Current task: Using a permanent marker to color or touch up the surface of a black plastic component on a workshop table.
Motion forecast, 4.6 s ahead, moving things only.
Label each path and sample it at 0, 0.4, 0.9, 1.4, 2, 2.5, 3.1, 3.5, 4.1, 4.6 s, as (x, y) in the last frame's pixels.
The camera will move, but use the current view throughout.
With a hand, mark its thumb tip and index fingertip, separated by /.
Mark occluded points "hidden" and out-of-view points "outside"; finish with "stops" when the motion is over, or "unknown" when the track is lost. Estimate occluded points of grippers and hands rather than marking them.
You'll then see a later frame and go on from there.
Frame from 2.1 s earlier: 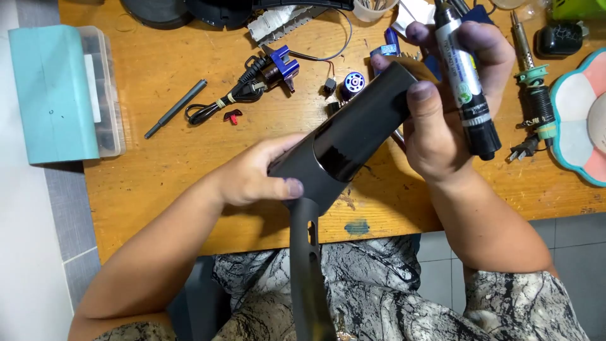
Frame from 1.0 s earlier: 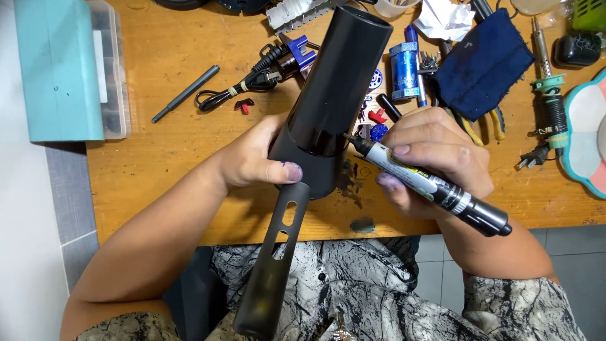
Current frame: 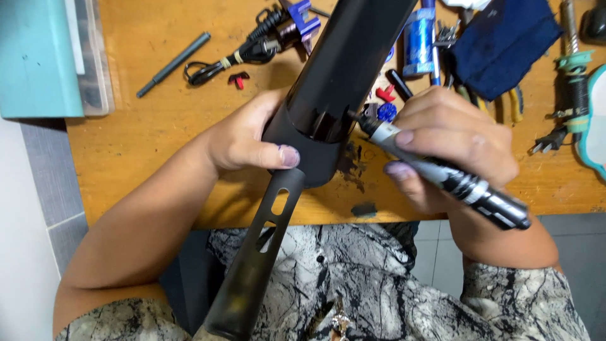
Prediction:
black permanent marker with silver label: (438, 170) (435, 164) (440, 165) (432, 161) (430, 155) (439, 163) (434, 164) (435, 166) (432, 166) (436, 164)
left hand: (296, 159)/(333, 113) (291, 159)/(329, 102) (293, 152)/(331, 101) (293, 141)/(322, 115) (292, 143)/(333, 85) (286, 136)/(328, 103) (284, 128)/(325, 107) (283, 125)/(320, 115) (282, 123)/(319, 116) (274, 117)/(294, 125)
right hand: (392, 158)/(403, 151) (393, 166)/(412, 136) (402, 162)/(405, 130) (392, 163)/(398, 134) (392, 155)/(404, 124) (397, 160)/(403, 134) (394, 157)/(404, 133) (398, 159)/(403, 138) (391, 165)/(401, 139) (396, 157)/(409, 130)

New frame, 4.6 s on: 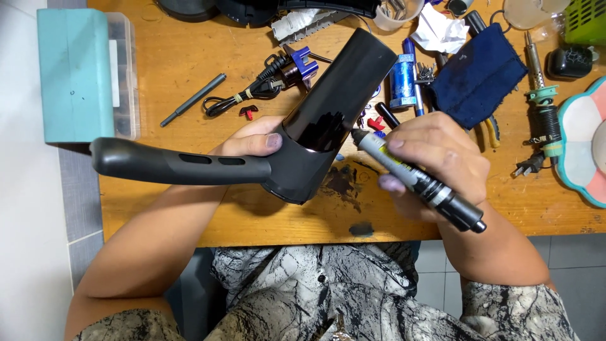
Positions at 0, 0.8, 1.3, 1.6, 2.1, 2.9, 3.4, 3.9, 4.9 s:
black plastic hair dryer housing: (311, 138) (309, 138) (307, 139) (306, 140) (304, 142) (302, 142) (301, 142) (300, 140) (321, 154)
black permanent marker with silver label: (417, 180) (416, 177) (420, 182) (412, 187) (410, 190) (416, 188) (416, 188) (417, 186) (462, 84)
left hand: (278, 142)/(296, 149) (278, 142)/(300, 153) (277, 140)/(286, 151) (276, 138)/(286, 152) (273, 137)/(286, 152) (270, 131)/(296, 151) (270, 130)/(303, 152) (266, 128)/(319, 134) (266, 84)/(336, 133)
right hand: (383, 175)/(393, 152) (385, 176)/(395, 149) (387, 176)/(394, 155) (379, 187)/(384, 158) (375, 190)/(382, 166) (379, 187)/(390, 164) (381, 185)/(390, 165) (383, 183)/(392, 162) (429, 137)/(458, 71)

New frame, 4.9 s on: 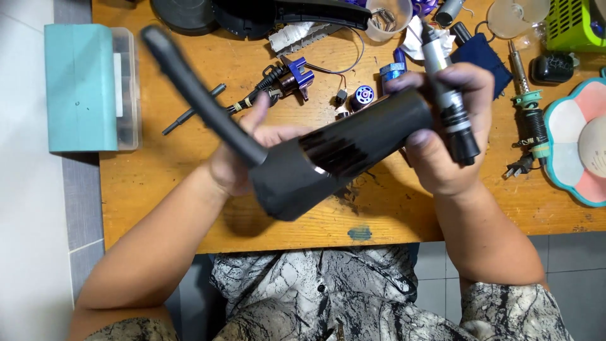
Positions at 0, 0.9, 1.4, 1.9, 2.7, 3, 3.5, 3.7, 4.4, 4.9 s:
black plastic hair dryer housing: (317, 159) (328, 142) (316, 128) (317, 129) (316, 127) stops
black permanent marker with silver label: (447, 91) (466, 86) (453, 179) (419, 185) (423, 185) (420, 183) (412, 184) (421, 181) (430, 179) (433, 180)
left hand: (263, 95)/(331, 139) (328, 190)/(294, 115) (326, 191)/(279, 106) (325, 186)/(283, 108) (324, 174)/(283, 102) (324, 174)/(284, 103) (326, 172)/(285, 102) (326, 173)/(284, 101) (319, 173)/(281, 102) (317, 176)/(281, 104)
right hand: (419, 140)/(443, 79) (426, 123)/(459, 68) (423, 190)/(436, 151) (389, 190)/(404, 154) (390, 187)/(408, 153) (386, 181)/(406, 153) (378, 184)/(397, 154) (386, 180)/(405, 149) (395, 178)/(415, 147) (402, 180)/(422, 148)

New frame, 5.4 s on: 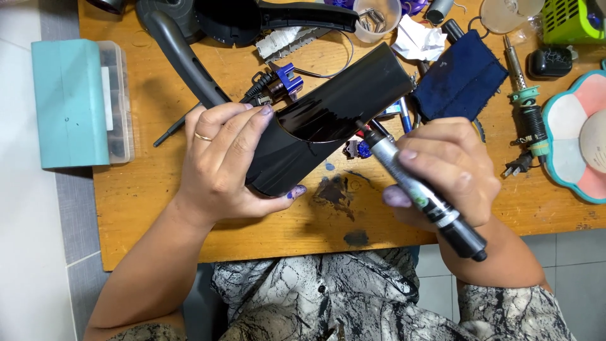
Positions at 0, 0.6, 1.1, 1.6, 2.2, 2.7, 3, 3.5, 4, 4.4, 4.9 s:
black permanent marker with silver label: (422, 191) (423, 191) (426, 187) (427, 189) (425, 191) (430, 190) (432, 190) (429, 193) (427, 197) (436, 190) (436, 192)
left hand: (308, 190)/(266, 115) (306, 188)/(265, 113) (306, 188)/(266, 114) (305, 191)/(265, 117) (301, 189)/(263, 120) (302, 191)/(263, 120) (301, 192)/(262, 122) (300, 193)/(260, 124) (298, 196)/(259, 121) (296, 198)/(257, 122) (291, 200)/(253, 119)
right hand: (387, 191)/(407, 160) (391, 188)/(407, 156) (396, 187)/(413, 153) (396, 188)/(413, 157) (390, 193)/(407, 156) (397, 190)/(415, 157) (400, 188)/(417, 158) (394, 193)/(415, 160) (391, 195)/(411, 163) (404, 191)/(425, 157) (406, 192)/(427, 160)

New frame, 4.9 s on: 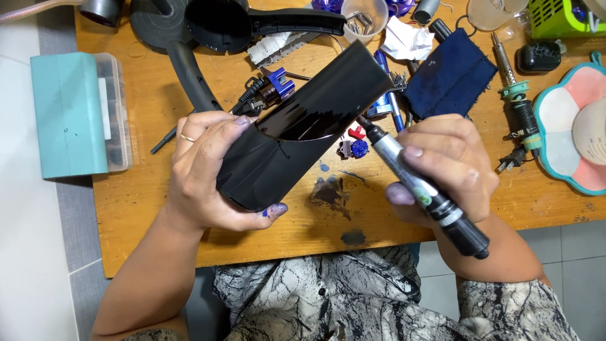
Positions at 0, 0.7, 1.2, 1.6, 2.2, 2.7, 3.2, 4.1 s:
black plastic hair dryer housing: (286, 136) (285, 137) (286, 139) (289, 140) (290, 143) (290, 144) (290, 146) (296, 157)
black permanent marker with silver label: (422, 188) (423, 189) (426, 197) (428, 198) (424, 205) (423, 211) (423, 212) (420, 225)
left hand: (284, 202)/(243, 124) (281, 204)/(240, 123) (279, 211)/(240, 125) (268, 219)/(243, 125) (268, 220)/(246, 121) (257, 221)/(246, 120) (248, 225)/(241, 124) (241, 241)/(246, 130)
right hand: (393, 189)/(412, 157) (391, 193)/(410, 156) (396, 201)/(415, 168) (394, 207)/(419, 171) (391, 212)/(414, 176) (392, 223)/(417, 184) (392, 220)/(421, 190) (390, 238)/(420, 206)

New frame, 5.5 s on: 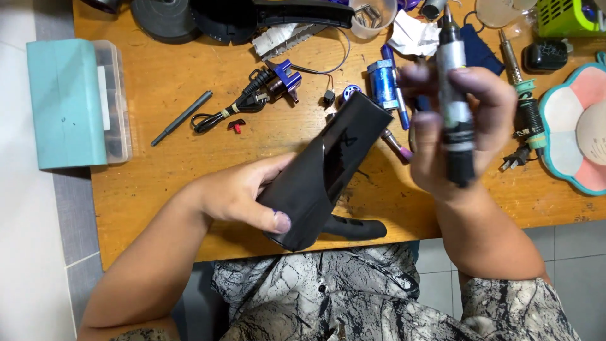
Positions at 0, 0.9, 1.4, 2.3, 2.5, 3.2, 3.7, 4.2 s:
black permanent marker with silver label: (455, 99) (409, 183) (416, 187) (417, 187) (419, 191) (416, 186) (419, 186) (421, 185)
left hand: (286, 227)/(325, 176) (300, 236)/(318, 204) (300, 236)/(312, 198) (299, 240)/(318, 198) (300, 239)/(312, 203) (300, 240)/(313, 211) (299, 244)/(319, 204) (299, 248)/(318, 206)
right hand: (428, 115)/(453, 81) (377, 190)/(375, 153) (380, 195)/(377, 160) (385, 192)/(381, 157) (384, 194)/(381, 160) (381, 191)/(378, 164) (386, 187)/(383, 160) (396, 192)/(391, 159)

